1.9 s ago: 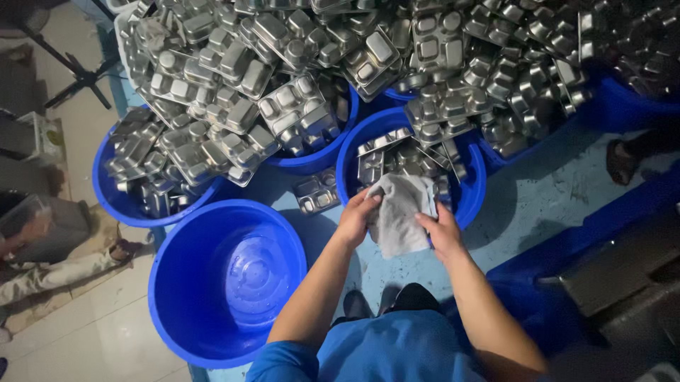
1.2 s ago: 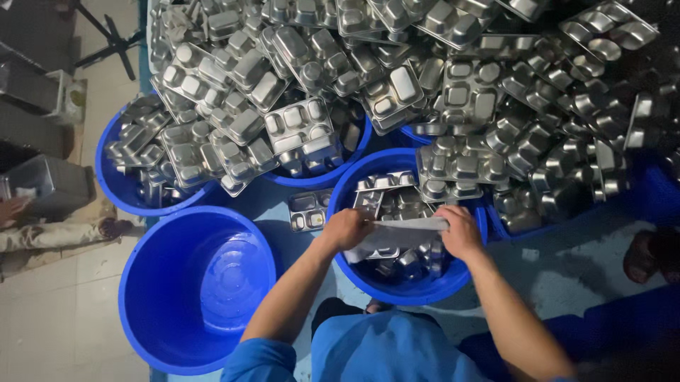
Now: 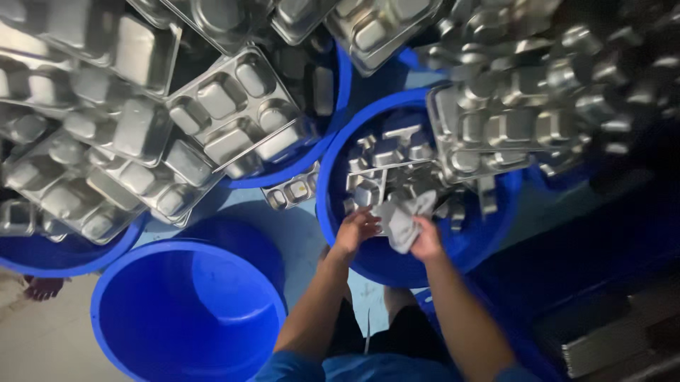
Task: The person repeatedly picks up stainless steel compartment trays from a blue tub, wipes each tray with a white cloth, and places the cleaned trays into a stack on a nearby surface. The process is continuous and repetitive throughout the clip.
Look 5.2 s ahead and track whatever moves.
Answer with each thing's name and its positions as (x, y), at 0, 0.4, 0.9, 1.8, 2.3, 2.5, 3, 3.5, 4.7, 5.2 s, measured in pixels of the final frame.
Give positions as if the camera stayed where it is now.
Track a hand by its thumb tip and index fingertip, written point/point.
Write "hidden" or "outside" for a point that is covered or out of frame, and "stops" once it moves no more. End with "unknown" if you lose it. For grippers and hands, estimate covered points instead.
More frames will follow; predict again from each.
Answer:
white cloth: (404, 220) (417, 165) (462, 231) outside outside outside outside outside outside outside
steel compartment tray: (391, 191) (404, 195) (412, 200) outside outside outside outside outside outside outside
left hand: (366, 213)/(373, 203) (356, 199)/(362, 197) (343, 198)/(369, 188) outside outside outside outside outside outside outside
right hand: (414, 213)/(402, 207) (426, 148)/(417, 143) (462, 222)/(448, 208) outside outside outside outside outside outside/(499, 355) outside

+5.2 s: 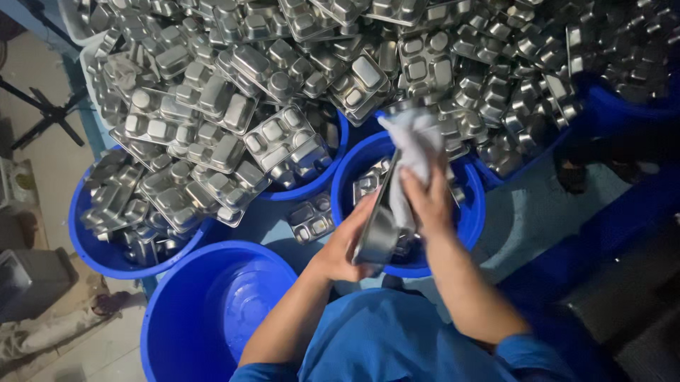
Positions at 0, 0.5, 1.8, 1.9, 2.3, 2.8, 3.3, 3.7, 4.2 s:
white cloth: (414, 154) (445, 188) (422, 174) (411, 177) (441, 132) (383, 173) (402, 180) (392, 196) (390, 182)
steel compartment tray: (382, 207) (345, 216) (370, 150) (364, 149) (372, 173) (355, 199) (356, 206) (348, 199) (337, 198)
left hand: (368, 275)/(381, 196) (284, 260)/(307, 205) (313, 215)/(297, 180) (316, 209)/(311, 182) (329, 218)/(336, 198) (329, 232)/(325, 205) (330, 224)/(322, 202) (312, 223)/(309, 200) (315, 220)/(309, 199)
right hand: (405, 170)/(423, 143) (430, 154)/(426, 142) (431, 150)/(434, 150) (421, 150)/(428, 149) (403, 159)/(437, 124) (368, 195)/(394, 163) (378, 190)/(381, 187) (389, 181)/(391, 166) (411, 181)/(411, 160)

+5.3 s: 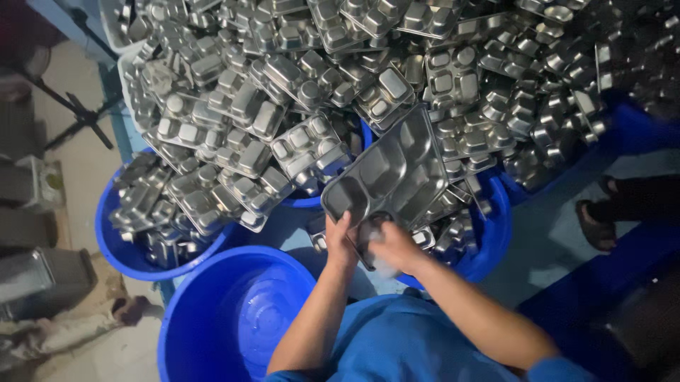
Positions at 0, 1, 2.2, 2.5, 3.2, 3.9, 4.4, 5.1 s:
white cloth: (380, 255) (566, 285) outside (556, 370) (442, 231) (433, 213) (469, 206) (460, 172)
steel compartment tray: (385, 186) (424, 184) outside outside hidden hidden hidden hidden
left hand: (345, 213)/(340, 195) (344, 219)/(361, 203) outside/(625, 375) (532, 338)/(537, 334) (427, 261)/(439, 228) (426, 206)/(427, 207) (422, 159)/(416, 157) (416, 163)/(412, 160)
right hand: (367, 245)/(369, 233) (580, 321)/(578, 278) outside outside/(594, 361) (460, 232)/(457, 222) (438, 227)/(431, 221) (464, 211)/(470, 209) (457, 177)/(466, 167)

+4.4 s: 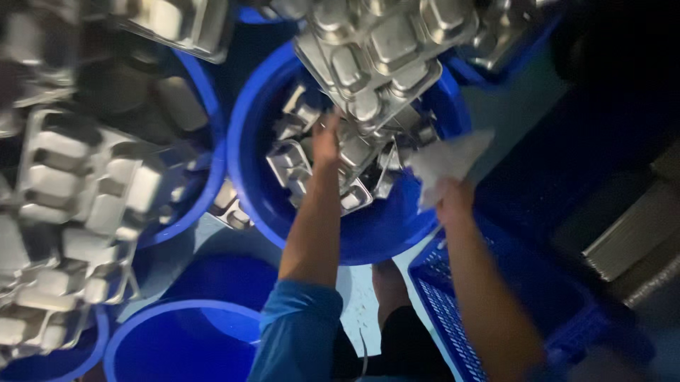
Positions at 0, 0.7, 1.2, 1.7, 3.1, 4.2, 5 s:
white cloth: (446, 164) (419, 107) (420, 119) (448, 112) (380, 331) outside outside
steel compartment tray: (388, 37) (388, 37) (395, 24) (358, 90) outside outside outside
left hand: (343, 108)/(332, 96) (335, 107)/(328, 96) (333, 48)/(325, 60) (318, 141)/(330, 133) outside/(353, 359) outside outside
right hand: (439, 180)/(447, 166) (415, 122)/(430, 88) (418, 136)/(425, 106) (463, 122)/(451, 104) outside/(389, 360) outside outside

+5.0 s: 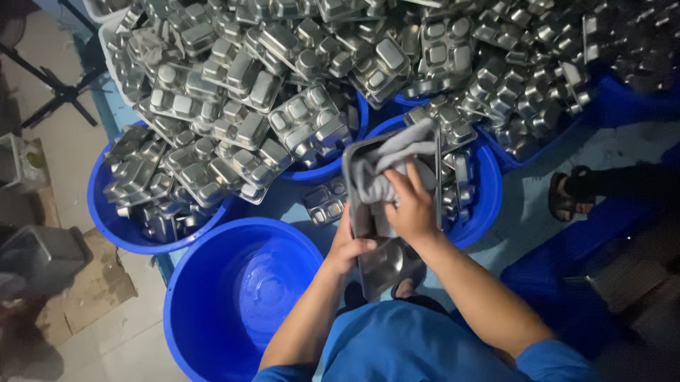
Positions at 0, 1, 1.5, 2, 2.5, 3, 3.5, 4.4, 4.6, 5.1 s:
white cloth: (391, 164) (387, 193) (362, 232) (439, 158) (453, 156) (397, 183) (436, 96) (363, 106) (380, 98) (366, 114)
steel compartment tray: (391, 212) (379, 233) (362, 181) (349, 145) (396, 133) (381, 65) (363, 52) (335, 10) (339, 13) (351, 42)
left hand: (370, 245)/(365, 193) (375, 251)/(375, 195) (335, 218)/(341, 183) (328, 199)/(331, 169) (378, 183)/(363, 149) (386, 127)/(358, 101) (317, 111)/(321, 112) (338, 84)/(341, 76) (253, 71)/(287, 48) (295, 71)/(306, 74)
right hand: (384, 201)/(388, 171) (375, 209)/(382, 177) (363, 261)/(366, 233) (433, 177)/(438, 154) (453, 156)/(453, 139) (416, 164)/(407, 162) (430, 91)/(434, 89) (359, 100)/(376, 105) (379, 91)/(389, 86) (366, 98)/(385, 108)

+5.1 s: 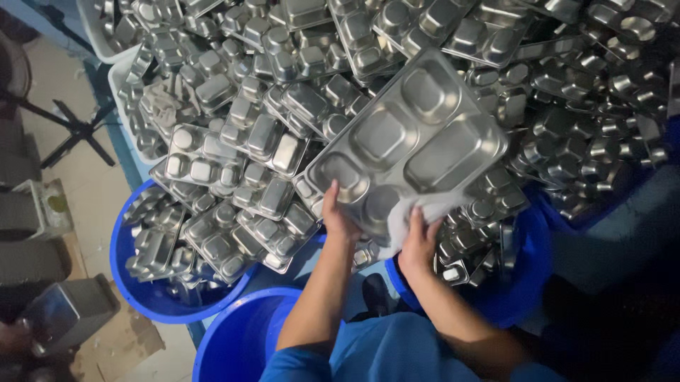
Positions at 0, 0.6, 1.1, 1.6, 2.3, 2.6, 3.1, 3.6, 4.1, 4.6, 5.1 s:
white cloth: (420, 218) (429, 227) (431, 218) (427, 177) (477, 301) outside outside outside outside (515, 315) (542, 261)
steel compartment tray: (404, 149) (407, 165) (404, 164) (400, 184) (501, 219) (630, 317) outside outside outside hidden hidden
left hand: (336, 183)/(347, 176) (346, 209)/(368, 197) (347, 205)/(365, 195) (353, 212)/(355, 196) (458, 239)/(471, 236) (547, 296)/(558, 294) outside outside outside/(637, 370) (523, 310)/(519, 302) (531, 255)/(529, 245)
right hand: (421, 206)/(441, 204) (441, 211)/(433, 201) (433, 200)/(436, 192) (389, 210)/(400, 191) (500, 285)/(514, 278) outside outside outside outside (585, 321)/(576, 309) (554, 256)/(532, 250)

